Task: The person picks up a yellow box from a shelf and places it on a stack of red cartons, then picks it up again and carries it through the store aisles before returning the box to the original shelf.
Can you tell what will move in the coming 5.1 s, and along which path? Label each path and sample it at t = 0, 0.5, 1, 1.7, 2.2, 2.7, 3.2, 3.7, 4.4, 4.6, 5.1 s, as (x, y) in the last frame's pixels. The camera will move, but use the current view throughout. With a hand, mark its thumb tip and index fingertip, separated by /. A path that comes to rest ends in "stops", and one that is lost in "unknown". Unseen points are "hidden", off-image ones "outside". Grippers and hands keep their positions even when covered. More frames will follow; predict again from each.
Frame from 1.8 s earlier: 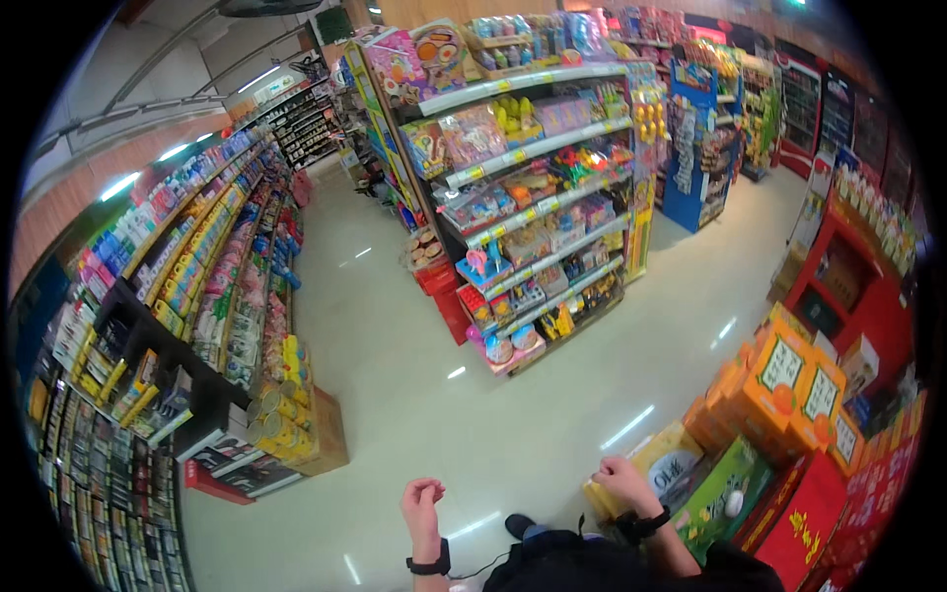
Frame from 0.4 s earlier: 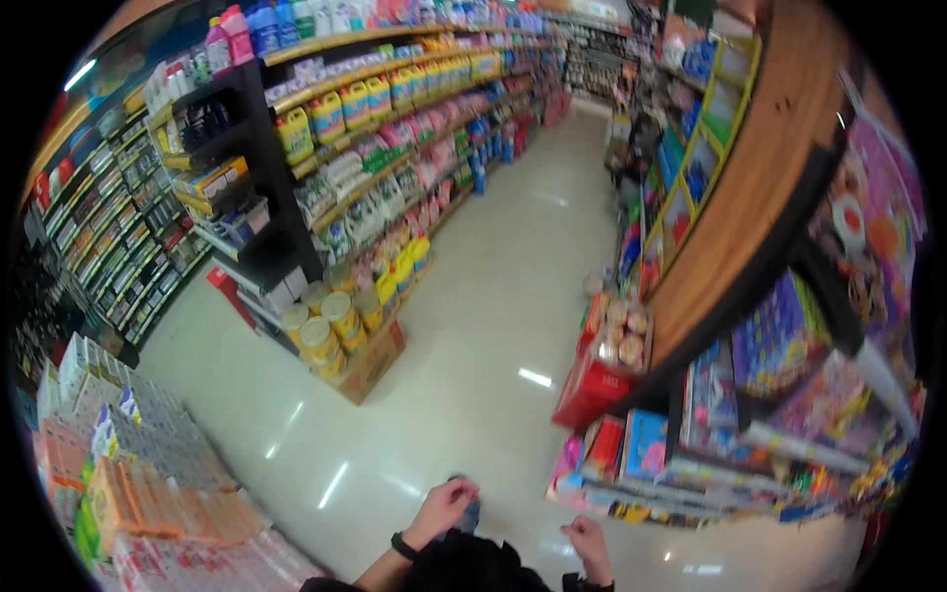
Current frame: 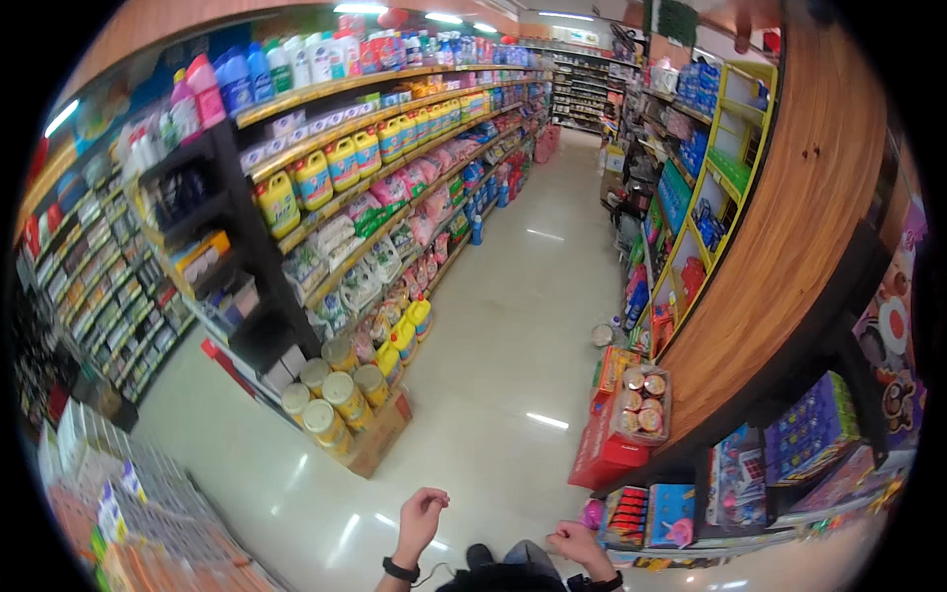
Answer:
small yellow mosquito repellent box: hidden hidden hidden (730, 256) (730, 256) (730, 256) (730, 256) (730, 256) (727, 257) (724, 238) (700, 228)
left hand: (439, 501)/(445, 498) (453, 429)/(457, 429) (500, 339)/(504, 339) (532, 268)/(535, 269) (598, 263)/(601, 266) (662, 266)/(665, 269) (693, 251)/(698, 255) (716, 261)/(729, 265) (708, 261)/(725, 264) (704, 245)/(724, 243) (684, 239)/(709, 240)
right hand: (547, 539)/(561, 543) (542, 449)/(554, 455) (567, 346)/(577, 355) (601, 283)/(608, 288) (652, 275)/(655, 281) (694, 255)/(698, 259) (716, 262)/(733, 265) (721, 263)/(740, 263) (715, 259)/(731, 270) (710, 240)/(725, 247) (678, 230)/(701, 229)

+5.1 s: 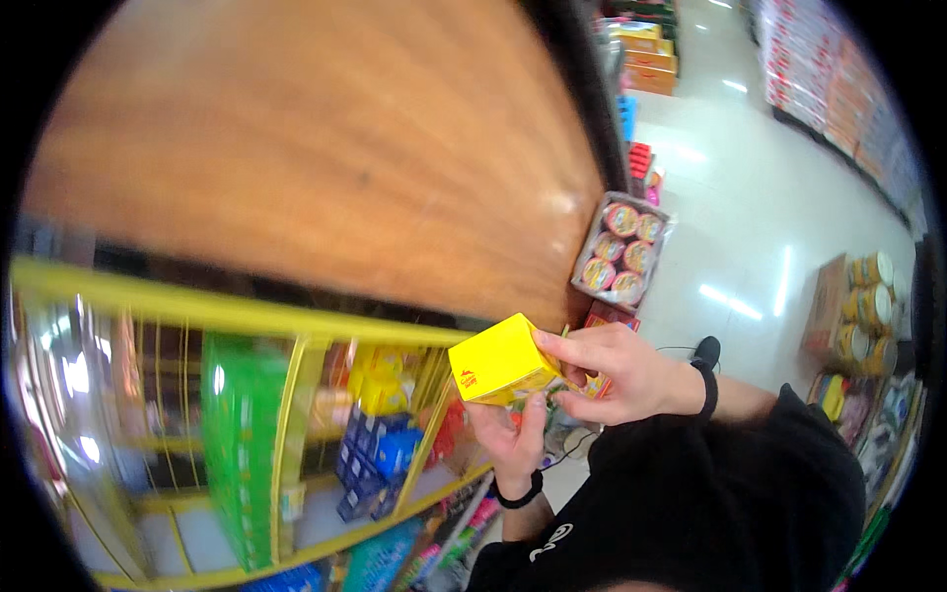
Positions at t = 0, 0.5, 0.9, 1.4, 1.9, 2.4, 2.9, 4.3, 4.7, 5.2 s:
small yellow mosquito repellent box: (505, 364) (781, 188) (813, 132) (745, 28) outside outside outside (405, 4) (372, 16) (334, 49)
left hand: (539, 394)/(472, 358) (773, 244)/(734, 174) (804, 162)/(781, 115) (743, 58)/(730, 24) outside outside outside (415, 3)/(400, 12) (379, 15)/(364, 23) (341, 46)/(329, 55)
right hand: (569, 398)/(531, 330) (792, 242)/(791, 166) (815, 172)/(823, 125) (757, 55)/(751, 27) outside outside outside outside/(408, 12) (386, 12)/(374, 26) (347, 44)/(338, 56)

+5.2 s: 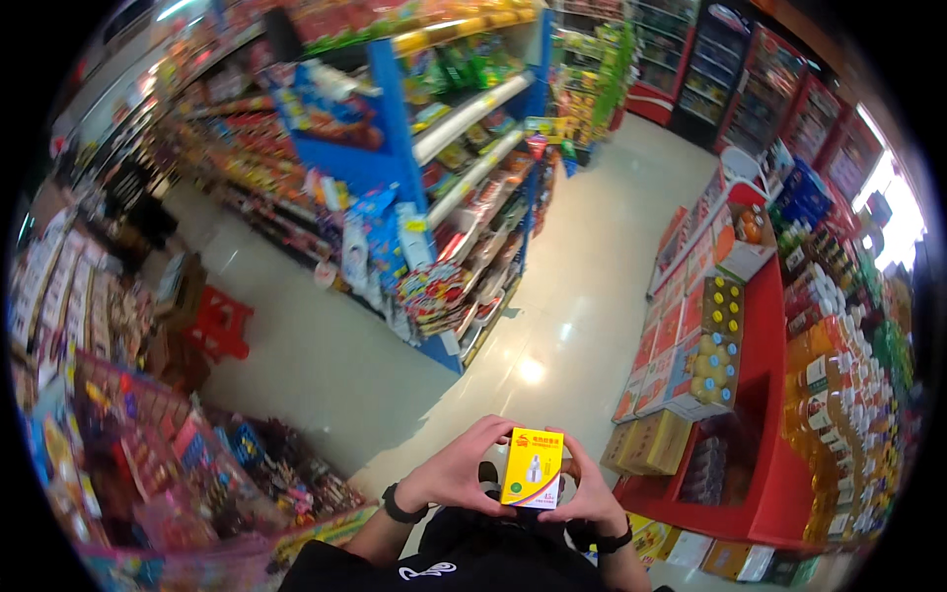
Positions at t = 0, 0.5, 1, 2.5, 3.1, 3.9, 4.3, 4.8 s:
small yellow mosquito repellent box: (533, 469) (611, 313) (657, 194) (666, 86) (666, 75) (689, 78) (682, 70) (679, 66)
left hand: (513, 509)/(526, 431) (597, 333)/(608, 283) (648, 206)/(653, 178) (663, 89)/(659, 75) (663, 73)/(661, 66) (687, 77)/(687, 72) (680, 70)/(679, 65) (679, 67)/(675, 61)
right hand: (538, 517)/(552, 430) (615, 347)/(620, 298) (659, 214)/(668, 192) (671, 96)/(671, 87) (670, 81)/(671, 80) (692, 83)/(693, 80) (685, 74)/(685, 73) (683, 70)/(679, 68)

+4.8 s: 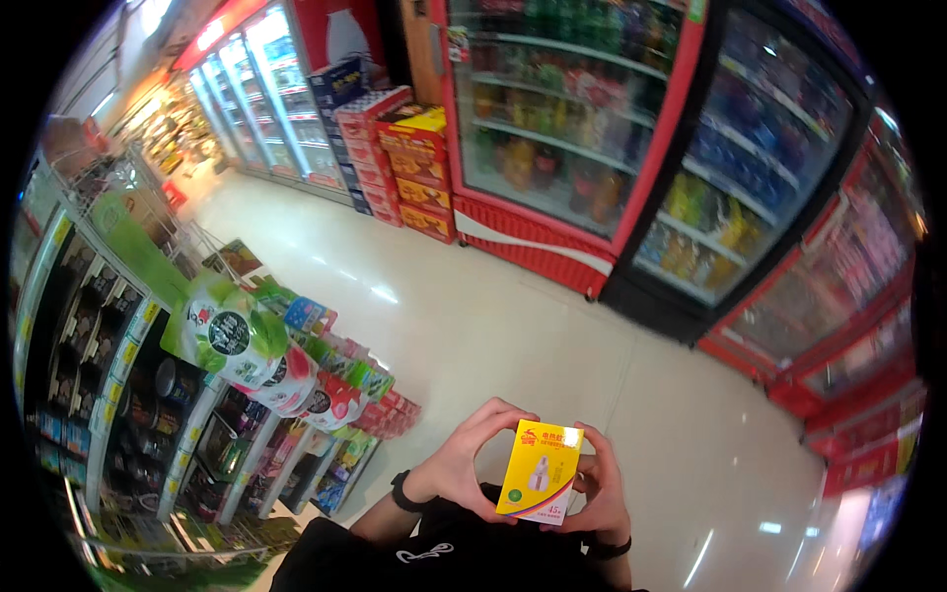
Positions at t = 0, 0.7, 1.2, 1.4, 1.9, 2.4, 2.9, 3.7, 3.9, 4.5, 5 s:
small yellow mosquito repellent box: (540, 472) (512, 336) (463, 375) (466, 428) (423, 559) outside outside hidden hidden hidden hidden
left hand: (513, 519)/(531, 422) (514, 377)/(474, 297) (489, 407)/(412, 362) (502, 441)/(417, 433) (468, 563)/(378, 573) outside outside unknown
right hand: (543, 523)/(570, 424) (552, 366)/(504, 292) (511, 374)/(431, 336) (512, 411)/(418, 394) (463, 533)/(364, 537) outside outside unknown

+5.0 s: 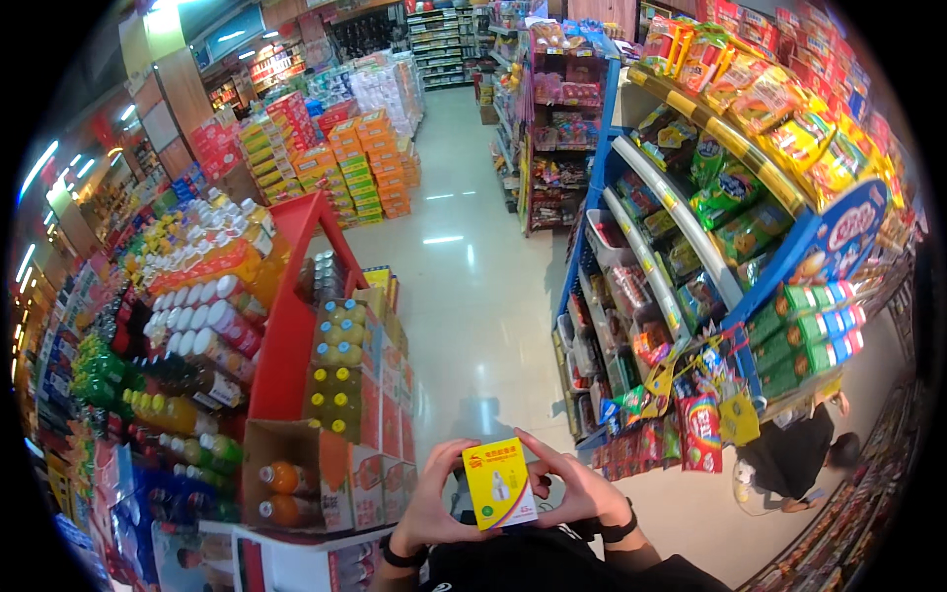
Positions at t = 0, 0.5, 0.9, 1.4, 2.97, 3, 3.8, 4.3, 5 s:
small yellow mosquito repellent box: (499, 484) (445, 297) (453, 248) (474, 163) (425, 104) (426, 102) (433, 84) (420, 79) (431, 66)
left hand: (498, 526)/(475, 446) (440, 333)/(427, 266) (442, 266)/(440, 219) (468, 176)/(462, 145) (425, 108)/(418, 99) (426, 106)/(419, 97) (429, 88)/(429, 79) (417, 81)/(417, 75) (428, 69)/(427, 62)
right hand: (534, 516)/(517, 428) (470, 331)/(464, 260) (464, 273)/(464, 232) (487, 180)/(478, 151) (434, 109)/(431, 101) (435, 107)/(432, 98) (439, 88)/(440, 81) (425, 82)/(427, 78) (436, 69)/(436, 64)

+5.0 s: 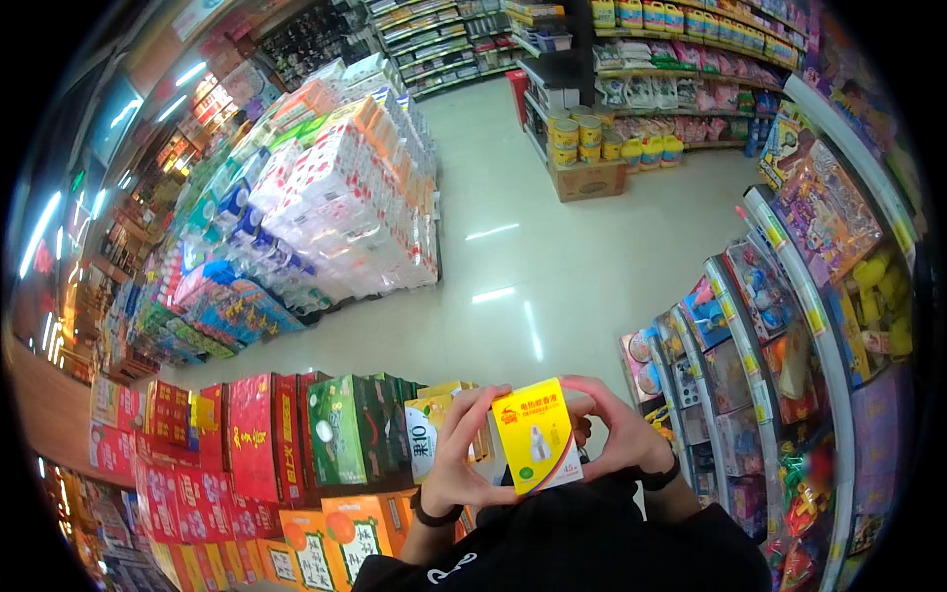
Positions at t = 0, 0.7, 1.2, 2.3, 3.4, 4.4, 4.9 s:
small yellow mosquito repellent box: (537, 437) (446, 220) (337, 223) (229, 261) (202, 382) (220, 393) (205, 392)
left hand: (527, 482)/(498, 390) (441, 254)/(418, 197) (344, 239)/(312, 215) (235, 261)/(220, 265) (205, 380)/(200, 389) (227, 391)/(229, 396) (215, 380)/(214, 389)
right hand: (574, 478)/(552, 378) (465, 262)/(467, 195) (365, 239)/(352, 207) (247, 255)/(233, 253) (206, 372)/(204, 379) (214, 387)/(221, 396) (198, 391)/(198, 388)

